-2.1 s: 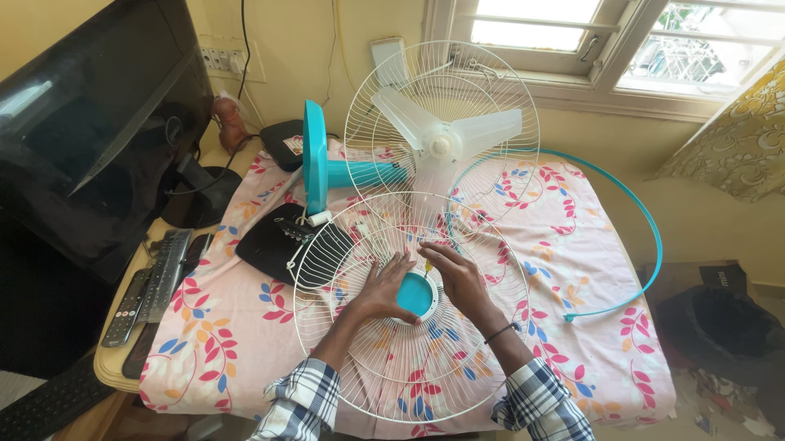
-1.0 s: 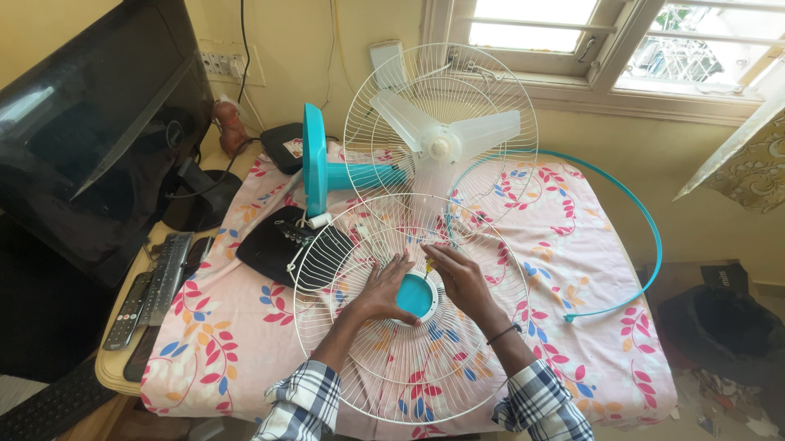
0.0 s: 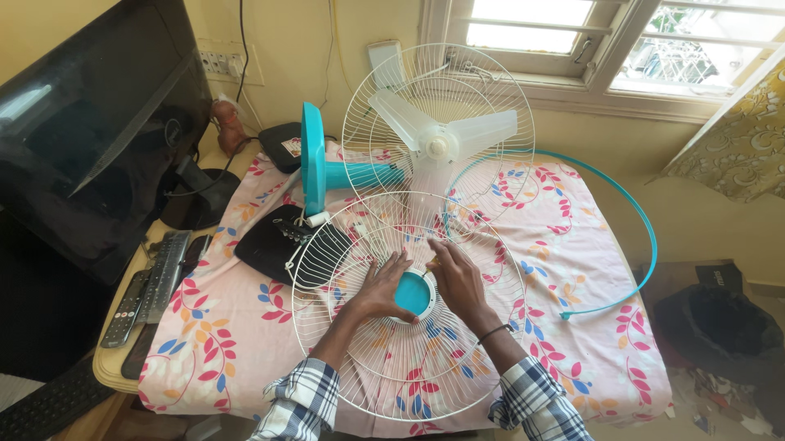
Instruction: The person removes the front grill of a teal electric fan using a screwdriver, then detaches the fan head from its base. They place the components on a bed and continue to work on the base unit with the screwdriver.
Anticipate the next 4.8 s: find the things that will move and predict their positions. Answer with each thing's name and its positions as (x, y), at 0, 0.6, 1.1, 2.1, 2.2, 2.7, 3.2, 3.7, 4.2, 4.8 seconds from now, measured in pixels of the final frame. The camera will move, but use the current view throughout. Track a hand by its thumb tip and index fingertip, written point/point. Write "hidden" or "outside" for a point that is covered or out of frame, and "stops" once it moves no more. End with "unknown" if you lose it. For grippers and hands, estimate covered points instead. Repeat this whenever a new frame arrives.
right hand: (429, 262)/(431, 239) (420, 266)/(424, 251) (438, 258)/(434, 228) (414, 266)/(420, 248) (415, 271)/(412, 246) (419, 268)/(429, 256) (418, 260)/(435, 249) (432, 262)/(431, 251) (432, 263)/(438, 266) (424, 256)/(423, 255)

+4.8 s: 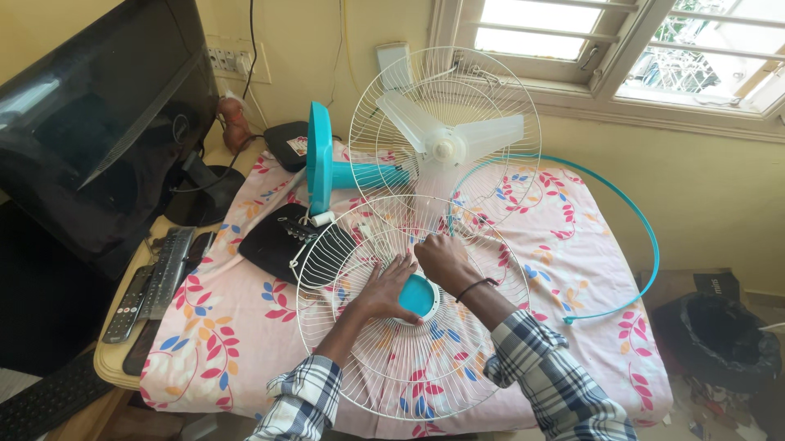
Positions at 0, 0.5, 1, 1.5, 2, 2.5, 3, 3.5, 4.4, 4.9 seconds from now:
yellow-handled screwdriver: (429, 273) (428, 273) (429, 274) (431, 274) (431, 274) (431, 274) hidden hidden (451, 275) (439, 275)
right hand: (429, 260)/(428, 259) (434, 268)/(436, 268) (436, 276)/(441, 277) (436, 264)/(440, 269) (424, 272)/(426, 271) (440, 269)/(441, 266) (440, 277)/(445, 280) (430, 268)/(431, 269) (463, 273)/(455, 271) (450, 280)/(442, 274)

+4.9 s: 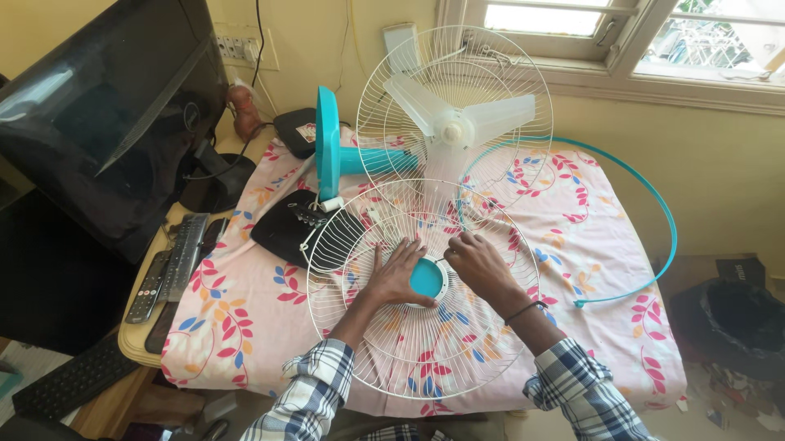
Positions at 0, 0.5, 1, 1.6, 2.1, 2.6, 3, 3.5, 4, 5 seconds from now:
right hand: (455, 263)/(447, 258) (446, 259)/(445, 256) (449, 253)/(454, 257) (449, 252)/(452, 256) (448, 248)/(444, 245) (451, 259)/(450, 257) (449, 261)/(451, 259) (439, 259)/(444, 260) (435, 252)/(437, 251) (442, 253)/(443, 253)

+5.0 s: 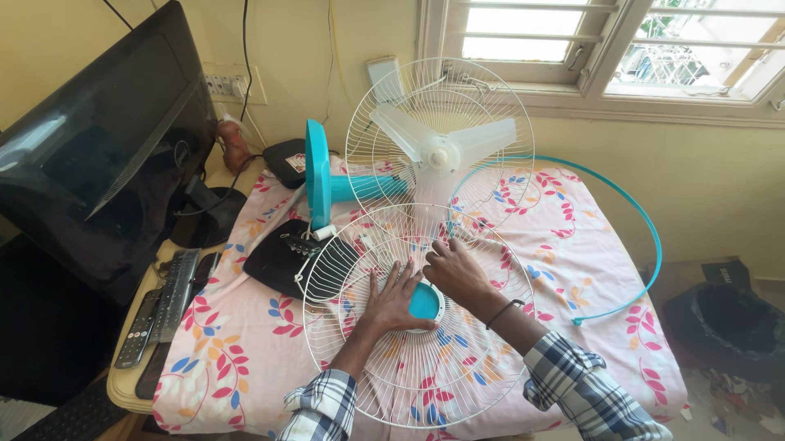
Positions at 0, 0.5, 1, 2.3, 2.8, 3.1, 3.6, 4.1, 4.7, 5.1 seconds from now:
yellow-handled screwdriver: hidden hidden hidden (454, 268) (444, 276) (444, 275) (444, 275) (421, 273) hidden hidden
left hand: (436, 334)/(418, 272) (437, 332)/(419, 271) (434, 336)/(418, 273) (417, 334)/(409, 271) (424, 339)/(408, 272) stops
right hand: (436, 275)/(437, 275) (438, 277)/(442, 277) (437, 278)/(442, 279) (466, 261)/(465, 254) (454, 271)/(454, 263) (450, 273)/(449, 265) (451, 274)/(448, 263) (423, 273)/(424, 264) (432, 275)/(434, 273) (427, 278)/(433, 278)

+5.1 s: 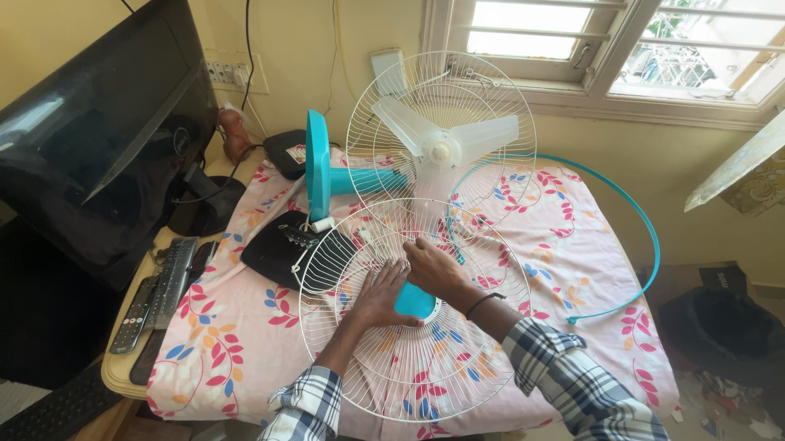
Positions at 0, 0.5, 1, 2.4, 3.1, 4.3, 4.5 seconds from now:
white wire front grill with teal hub: (415, 301) (414, 301) (415, 299) (416, 302) (401, 259) (405, 259) (415, 258)
left hand: (420, 333)/(406, 265) (420, 331)/(405, 266) (421, 329)/(407, 265) (319, 307)/(310, 296) (300, 282)/(301, 272) (297, 284)/(297, 274) (306, 274)/(307, 264)
right hand: (425, 274)/(431, 275) (424, 274)/(433, 278) (435, 267)/(439, 272) (462, 303)/(463, 288) (456, 302)/(457, 283) (495, 316)/(501, 304) (491, 327)/(499, 310)

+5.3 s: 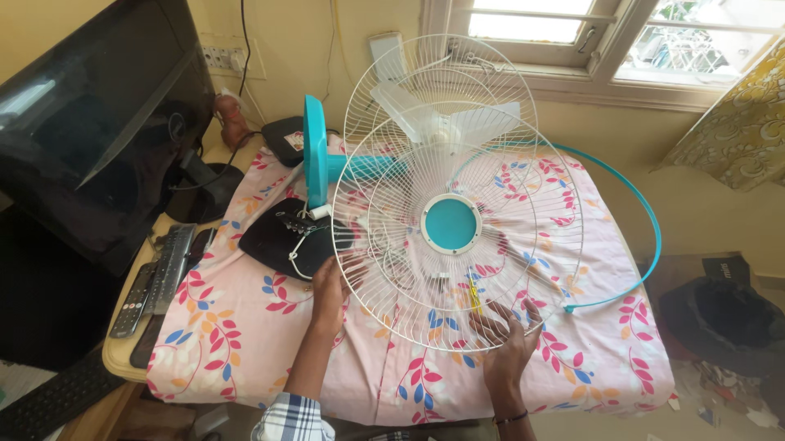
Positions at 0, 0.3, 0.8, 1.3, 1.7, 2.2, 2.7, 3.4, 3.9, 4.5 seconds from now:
white wire front grill with teal hub: (451, 223) (419, 214) (329, 197) (228, 199) (175, 189) (186, 175) (183, 167) (195, 160) (195, 167) (199, 126)
left hand: (340, 259)/(353, 257) (324, 265)/(354, 259) (306, 298)/(283, 285) (238, 323)/(204, 306) (199, 323)/(162, 313) (191, 277)/(162, 274) (209, 254)/(158, 258) (216, 247)/(173, 245) (263, 270)/(219, 261) (227, 210)/(181, 204)
right hand: (513, 318)/(525, 300) (485, 301)/(491, 287) (397, 284)/(410, 265) (336, 278)/(357, 248) (303, 263)/(311, 227) (315, 270)/(317, 247) (341, 266)/(337, 258) (314, 275)/(309, 260) (319, 271)/(313, 254) (334, 271)/(331, 258)

